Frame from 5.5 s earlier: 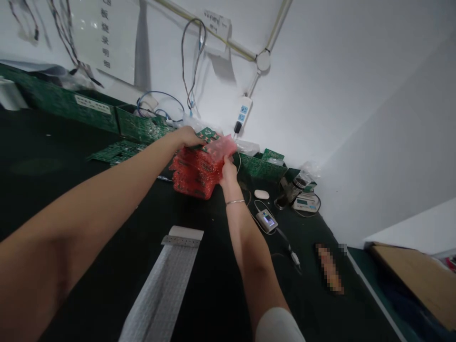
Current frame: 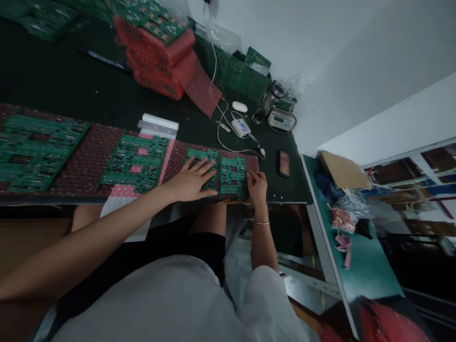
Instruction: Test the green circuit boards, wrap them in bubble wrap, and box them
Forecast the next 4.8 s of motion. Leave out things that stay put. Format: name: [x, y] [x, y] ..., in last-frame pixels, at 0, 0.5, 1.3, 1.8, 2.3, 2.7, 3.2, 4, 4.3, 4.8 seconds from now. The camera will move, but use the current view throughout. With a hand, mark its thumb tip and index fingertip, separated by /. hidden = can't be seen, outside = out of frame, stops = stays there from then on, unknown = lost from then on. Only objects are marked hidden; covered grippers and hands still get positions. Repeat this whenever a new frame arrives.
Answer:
green circuit board panel: [233, 177] [218, 175] [234, 174] stops
green circuit board panel: [202, 171] [182, 170] [204, 172] stops
green circuit board panel: [34, 152] [34, 152] [47, 146] [116, 162] stops
green circuit board panel: hidden hidden hidden hidden outside [35, 146] [58, 157] [53, 154] [45, 149] [45, 149]
thin test probe cable: [239, 151] [239, 151] [239, 151] [239, 151] [239, 151] [239, 151] [239, 151] [239, 151] [257, 147] [262, 133]
left hand: [215, 193]/[217, 171] [214, 192]/[221, 176] [50, 150]/outside [44, 147]/[8, 131] unknown
right hand: [248, 174]/[247, 171] [250, 176]/[246, 171] [253, 177]/[251, 172] [269, 180]/[266, 175] [268, 181]/[266, 176] [268, 181]/[266, 176] [268, 180]/[266, 175] [270, 170]/[268, 166] [264, 156]/[262, 153] [275, 130]/[268, 137]

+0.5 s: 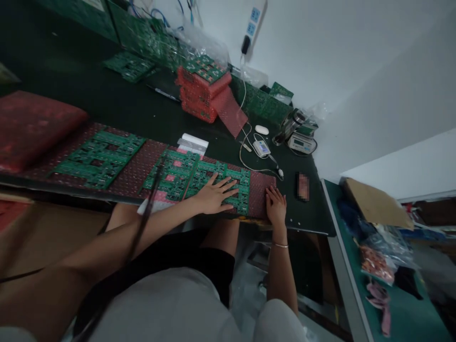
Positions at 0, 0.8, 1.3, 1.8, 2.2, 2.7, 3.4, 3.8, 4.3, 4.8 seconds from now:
green circuit board panel: [237, 190] [252, 192] stops
green circuit board panel: [207, 182] [226, 186] stops
green circuit board panel: [100, 157] [117, 154] [157, 170] stops
green circuit board panel: hidden hidden hidden [78, 154] [108, 153] [120, 162] [120, 161] stops
flat red bubble-wrapped bundle: [32, 126] [32, 126] [19, 137] [25, 121] [27, 114] stops
thin test probe cable: [258, 170] [258, 170] [258, 170] [258, 170] [258, 170] [258, 170] [258, 170] [278, 168] [284, 156] [292, 165]
left hand: [232, 206]/[240, 192] [120, 157]/[85, 154] [119, 156]/[100, 143] unknown
right hand: [268, 195]/[264, 189] [271, 196]/[269, 191] [287, 201]/[284, 196] [286, 202]/[284, 197] [286, 202]/[284, 196] [286, 202]/[284, 196] [289, 192]/[286, 187] [283, 176]/[281, 173] [296, 152]/[288, 159] [308, 153]/[303, 150]

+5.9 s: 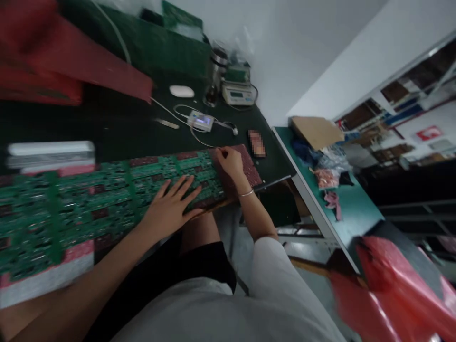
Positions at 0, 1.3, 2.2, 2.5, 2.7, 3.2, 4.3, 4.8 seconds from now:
thin test probe cable: [217, 147] [217, 140] [209, 143] [208, 144] [207, 144] [123, 150] [195, 119] [231, 133]
left hand: [199, 207]/[204, 188] [197, 210]/[197, 190] [21, 306]/outside [24, 308]/[13, 318] [64, 297]/[73, 283] [83, 296]/[61, 283] [73, 286]/[90, 271] [68, 283]/[83, 271]
right hand: [216, 150]/[218, 157] [200, 145]/[204, 149] [201, 150]/[202, 153] [201, 151]/[202, 153] [200, 152]/[202, 154] [92, 174]/[96, 174] [186, 120]/[190, 128] [222, 135]/[228, 142]

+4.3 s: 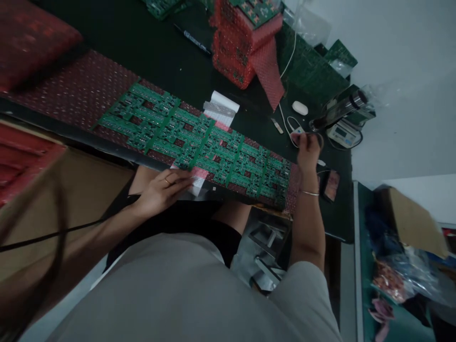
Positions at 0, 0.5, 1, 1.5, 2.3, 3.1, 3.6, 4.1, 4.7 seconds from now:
thin test probe cable: [313, 136] [329, 162] [315, 164] [317, 165] [310, 161] [316, 162] [303, 191] [301, 187] [298, 186]
left hand: [188, 186]/[193, 184] [190, 183]/[191, 181] [188, 186]/[190, 182] [190, 182]/[187, 185] [282, 165]/[280, 168] [280, 173]/[281, 174] [277, 175]/[281, 165] [198, 178]/[202, 173] [195, 183]/[194, 186]
right hand: [304, 132]/[298, 138] [316, 158]/[313, 165] [302, 159]/[299, 166] [302, 160]/[298, 167] [300, 159]/[292, 162] [306, 159]/[296, 163] [287, 186]/[282, 187] stops

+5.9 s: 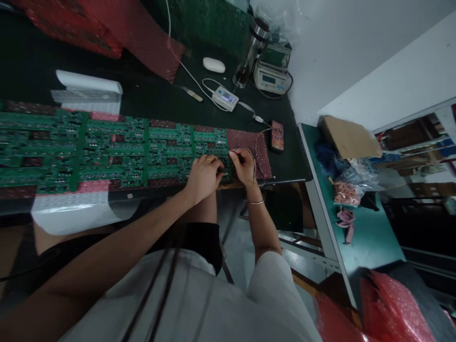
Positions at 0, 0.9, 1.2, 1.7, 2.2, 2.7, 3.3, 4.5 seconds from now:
thin test probe cable: [247, 150] [219, 135] [214, 134] [214, 135] [216, 131] [229, 131] [225, 124] [192, 113]
left hand: [220, 172]/[222, 173] [147, 189]/[154, 182] [75, 203]/[84, 197] [89, 209]/[99, 214] [188, 143]/[191, 146] [200, 144]/[202, 148] [203, 158]/[206, 152] [34, 222]/[42, 223]
right hand: [231, 152]/[230, 156] [207, 155]/[204, 157] [207, 155]/[206, 155] [207, 156]/[208, 156] [209, 154]/[210, 153] [215, 150]/[216, 150] [207, 134]/[212, 135] [173, 122]/[178, 126]

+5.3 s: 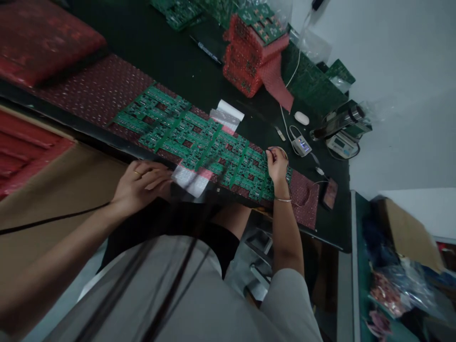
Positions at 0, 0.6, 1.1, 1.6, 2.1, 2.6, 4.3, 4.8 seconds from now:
thin test probe cable: [281, 149] [280, 149] [285, 149] [289, 150] [279, 173] [281, 173] [276, 177] [265, 159]
left hand: [170, 178]/[172, 177] [169, 175]/[172, 178] [244, 157]/[243, 160] [257, 158]/[255, 160] [258, 159]/[255, 160] [255, 162]/[253, 165] [251, 205]/[254, 197] [190, 184]/[197, 176]
right hand: [268, 150]/[266, 152] [269, 150]/[267, 152] [274, 149]/[269, 151] [276, 147]/[272, 150] [261, 167]/[259, 167] [265, 170]/[261, 172] [261, 174]/[259, 178] [252, 169]/[246, 168]

